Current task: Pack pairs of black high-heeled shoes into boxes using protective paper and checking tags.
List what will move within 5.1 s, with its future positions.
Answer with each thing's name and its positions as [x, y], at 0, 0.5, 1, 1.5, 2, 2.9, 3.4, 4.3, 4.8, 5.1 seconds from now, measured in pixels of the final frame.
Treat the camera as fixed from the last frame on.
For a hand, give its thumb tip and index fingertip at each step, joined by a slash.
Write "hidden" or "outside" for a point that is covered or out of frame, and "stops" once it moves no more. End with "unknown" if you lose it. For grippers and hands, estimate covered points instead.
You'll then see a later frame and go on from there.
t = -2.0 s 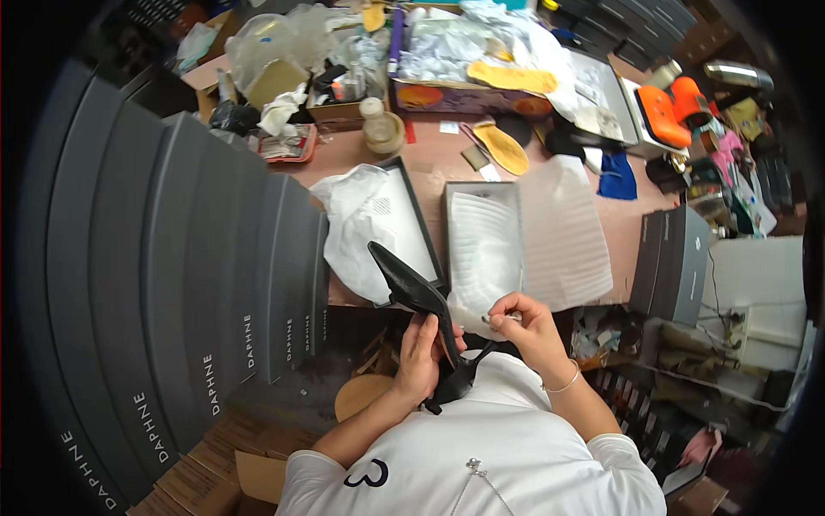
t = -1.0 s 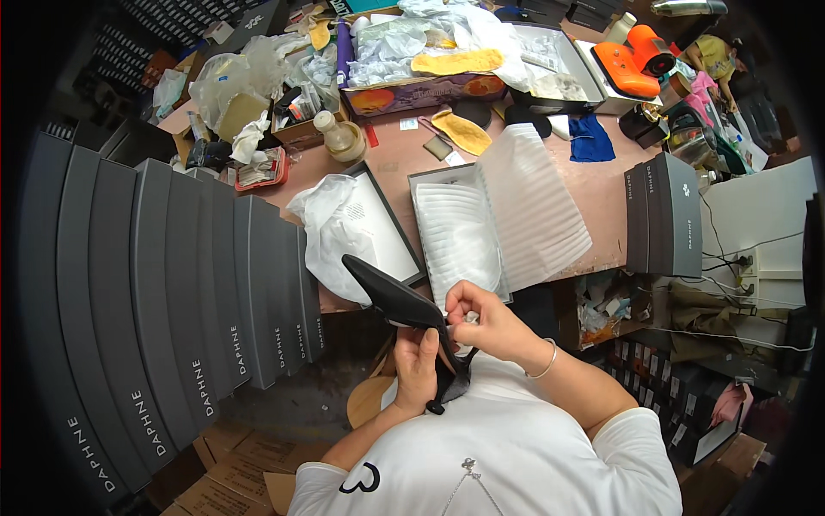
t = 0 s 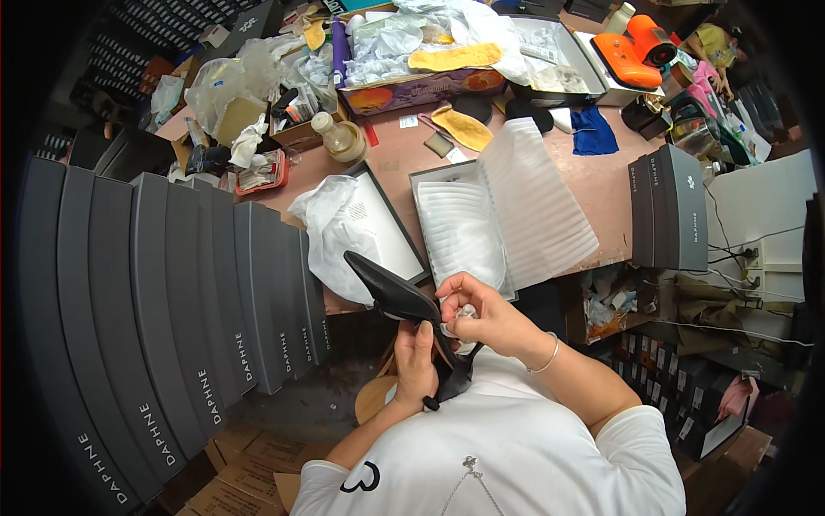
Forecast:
black high-heeled shoe: [418, 311] [416, 311] [418, 313] [422, 311] [413, 292] [416, 293] [410, 282] [394, 290] [404, 295] [398, 273]
off-white wiping cloth: [463, 315] [462, 313] [457, 318] [460, 310] [490, 116] [535, 76] [555, 121] stops
left hand: [423, 321]/[432, 302] [422, 323]/[429, 303] [423, 325]/[428, 304] [415, 314]/[437, 307] [391, 284]/[433, 284] [396, 281]/[434, 283] [382, 260]/[424, 261] [374, 263]/[412, 258] [380, 262]/[413, 255] [390, 265]/[422, 269]
right hand: [449, 329]/[439, 302] [440, 324]/[438, 300] [445, 334]/[433, 302] [444, 324]/[440, 299] [509, 53]/[507, 43] [543, 21]/[532, 9] [467, 167]/[449, 120] [430, 361]/[417, 313] [436, 346]/[428, 306] [439, 344]/[408, 320]

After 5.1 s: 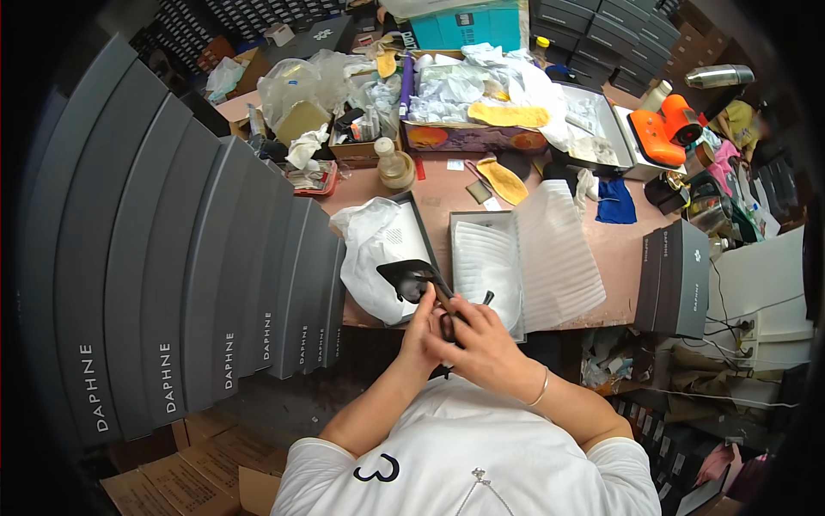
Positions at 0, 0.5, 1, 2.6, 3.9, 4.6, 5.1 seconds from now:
black high-heeled shoe: [432, 294] [450, 277] [539, 260] [447, 317] hidden hidden hidden
white shoe dust bag: [369, 253] [369, 253] [425, 205] [439, 301] [478, 258] [466, 240] hidden
grey shoebox base: [487, 271] [487, 271] [487, 271] [487, 271] [487, 271] [487, 271] [479, 286]
grey Daphne box lid: [407, 237] [407, 237] [407, 237] [407, 237] [407, 237] [403, 244] [480, 276]
white ribbed foam sheet: [544, 261] [544, 261] [544, 261] [544, 261] [544, 261] [493, 266] hidden
left hand: [423, 286]/[450, 297] [451, 303]/[449, 283] [396, 211]/[391, 217] [495, 398]/[510, 386] [499, 274]/[490, 269] [393, 307]/[403, 312] [455, 279]/[444, 270]
right hand: [455, 363]/[436, 333] [472, 350]/[462, 293] [580, 307]/[519, 279] [425, 294]/[430, 268] [521, 356]/[510, 347] [477, 295]/[487, 258] [511, 263]/[519, 259]

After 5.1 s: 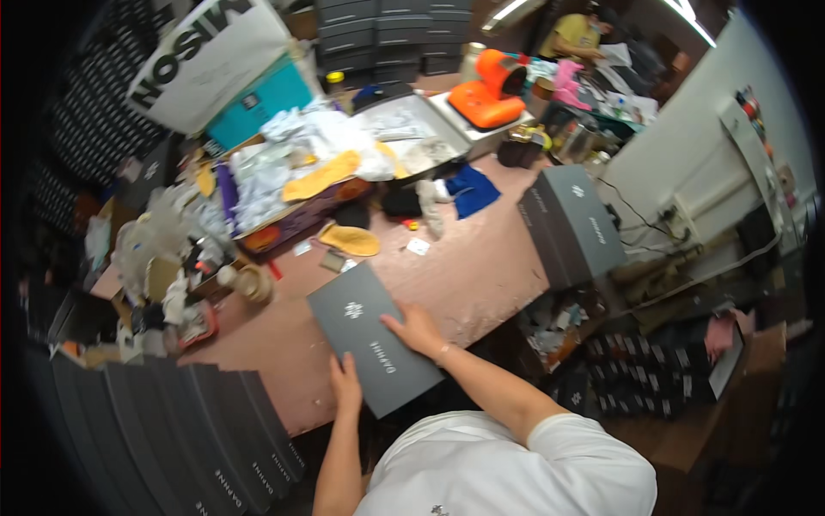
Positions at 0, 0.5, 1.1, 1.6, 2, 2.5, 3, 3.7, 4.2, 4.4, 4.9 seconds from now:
grey shoebox base: [379, 346] [382, 352] [587, 219] stops
grey Daphne box lid: [374, 338] [384, 345] [612, 209] stops
grey shoebox base: hidden hidden hidden [119, 503] [148, 504] [391, 356] [385, 338] stops
grey Daphne box lid: hidden hidden hidden hidden hidden [384, 350] [311, 375] [287, 397] stops
white ribbed foam sheet: hidden hidden hidden hidden hidden hidden [377, 331] [326, 372] [252, 415] stops
black high-heeled shoe: hidden hidden hidden hidden hidden hidden hidden hidden [365, 361] [360, 357] [345, 356]
white shoe dust bag: hidden hidden hidden hidden hidden hidden hidden [375, 326] [362, 359] [355, 356] [341, 355]
left hand: [353, 353]/[343, 347] [366, 373]/[351, 359] [488, 350]/[484, 318] unknown
right hand: [392, 314]/[401, 302] [398, 339]/[401, 319] [630, 210]/[629, 204] [211, 426]/[117, 382] unknown

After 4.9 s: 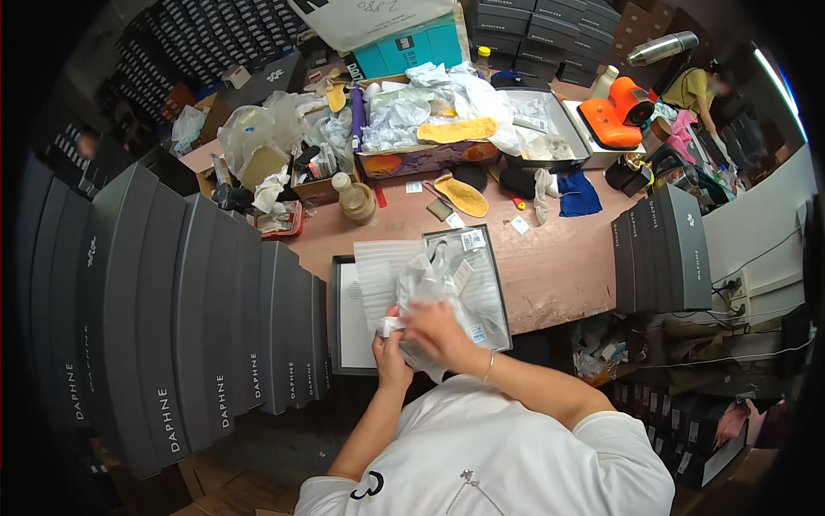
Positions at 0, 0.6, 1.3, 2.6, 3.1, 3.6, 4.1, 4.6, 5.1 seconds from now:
black high-heeled shoe: [423, 294] [408, 280] [473, 245] [419, 351] [415, 350] [411, 346] [410, 345] [403, 345] [416, 351]
white shoe dust bag: [423, 290] [391, 323] [348, 271] [350, 279] stops
crumpled paper wad: hidden hidden [488, 258] hidden [450, 300] [442, 275] stops
white foam toe insert: hidden hidden hidden hidden [406, 334] [445, 320] [446, 278] stops
left hand: [398, 331]/[398, 312] [367, 319]/[391, 307] [393, 303]/[381, 292] [390, 338]/[428, 337] [382, 332]/[417, 327] [380, 329]/[411, 326] [375, 332]/[402, 321] [379, 303]/[385, 304] [394, 313]/[402, 312]
right hand: [415, 344]/[408, 331] [412, 368]/[406, 354] [507, 274]/[509, 265] [418, 357]/[410, 305] [445, 326]/[442, 289] [452, 324]/[454, 316] [377, 330]/[394, 342] [375, 352]/[380, 346] [392, 371]/[397, 344]

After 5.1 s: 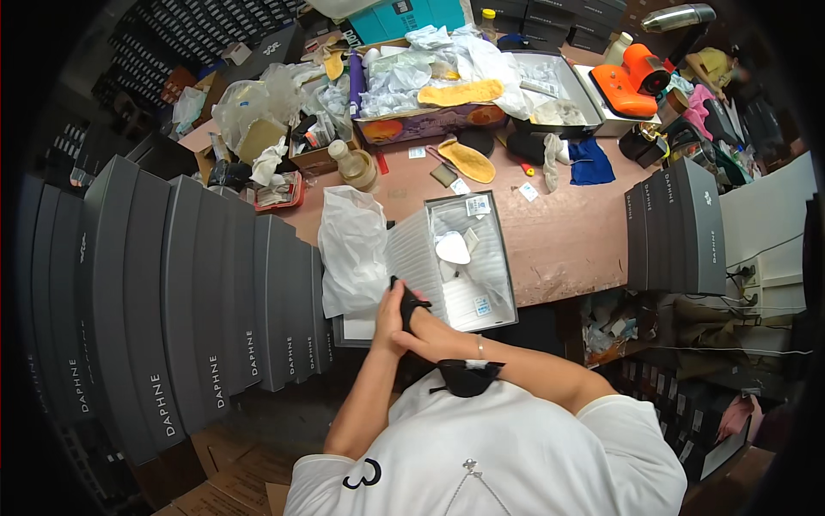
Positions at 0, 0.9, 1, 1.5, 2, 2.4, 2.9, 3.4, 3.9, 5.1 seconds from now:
black high-heeled shoe: [420, 322] [419, 317] [424, 313] [427, 326] [440, 320] [435, 314] [436, 319] [431, 319] [424, 313] [416, 303]
white foam toe insert: [452, 248] [461, 250] [452, 314] [419, 305] [431, 297] [428, 300] [431, 297] [420, 300] [417, 292] [406, 284]
left hand: [399, 282]/[407, 281] [387, 296]/[425, 292] [389, 294]/[427, 290] [423, 307]/[435, 313] [424, 302]/[428, 293] [423, 303]/[419, 291] [425, 302]/[426, 287] [413, 307]/[425, 294] [409, 303]/[417, 297] [388, 288]/[418, 287]
right hand: [394, 342]/[401, 315] [472, 262]/[472, 254] [467, 301]/[465, 297] [462, 280]/[463, 269] [433, 297]/[442, 289] [432, 309]/[441, 302] [432, 300]/[430, 251] [418, 303]/[408, 258] [424, 307]/[432, 298] [449, 256]/[450, 242]

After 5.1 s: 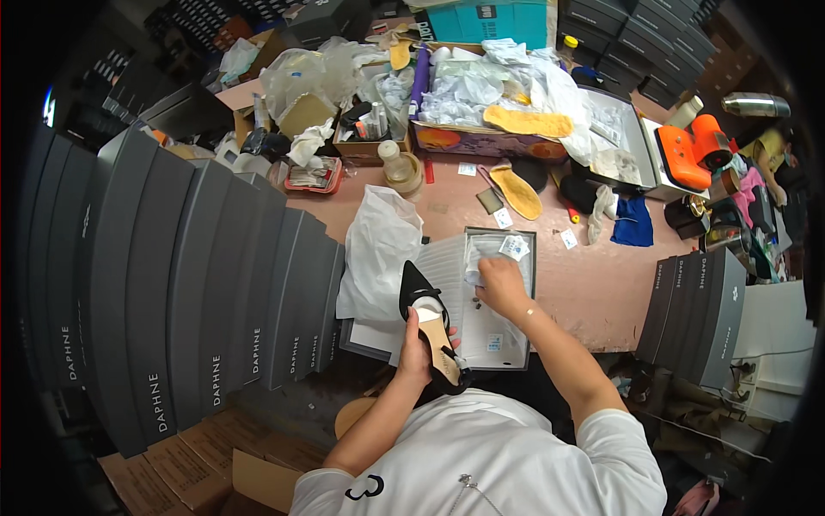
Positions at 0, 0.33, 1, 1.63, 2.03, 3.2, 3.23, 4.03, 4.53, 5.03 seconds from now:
grey shoebox base: [498, 299] [498, 299] [498, 299] [492, 294] [493, 304] [483, 288] [480, 290] [486, 296] stops
white ribbed foam sheet: [445, 271] [445, 271] [445, 271] [473, 297] [482, 300] [533, 296] [529, 299] [529, 325] stops
black high-heeled shoe: [431, 325] [444, 332] [394, 286] [378, 291] stops
crumpled paper wad: [476, 276] [446, 320] hidden hidden hidden hidden hidden hidden hidden hidden
black high-heeled shoe: hidden hidden hidden hidden hidden [493, 312] [493, 312] [474, 303] [483, 317] [586, 242]
white shoe dust bag: hidden hidden hidden hidden [485, 263] [485, 263] [485, 263] [453, 253] [458, 259] [524, 251]
left hand: [407, 308]/[437, 312] [435, 314]/[452, 316] [389, 282]/[367, 263] [488, 297]/[474, 289] [489, 324]/[482, 310] [452, 296]/[444, 272] [449, 295]/[439, 272] [461, 282]/[477, 279] [409, 222]/[421, 221] [499, 307]/[492, 305]
right hand: [475, 286]/[479, 272] [447, 332]/[457, 312] [514, 266]/[525, 235] [521, 297]/[522, 288] [557, 304]/[552, 297] [517, 294]/[519, 291] [518, 289]/[521, 283] [492, 306]/[505, 271] [498, 360]/[498, 324] [580, 308]/[594, 280]

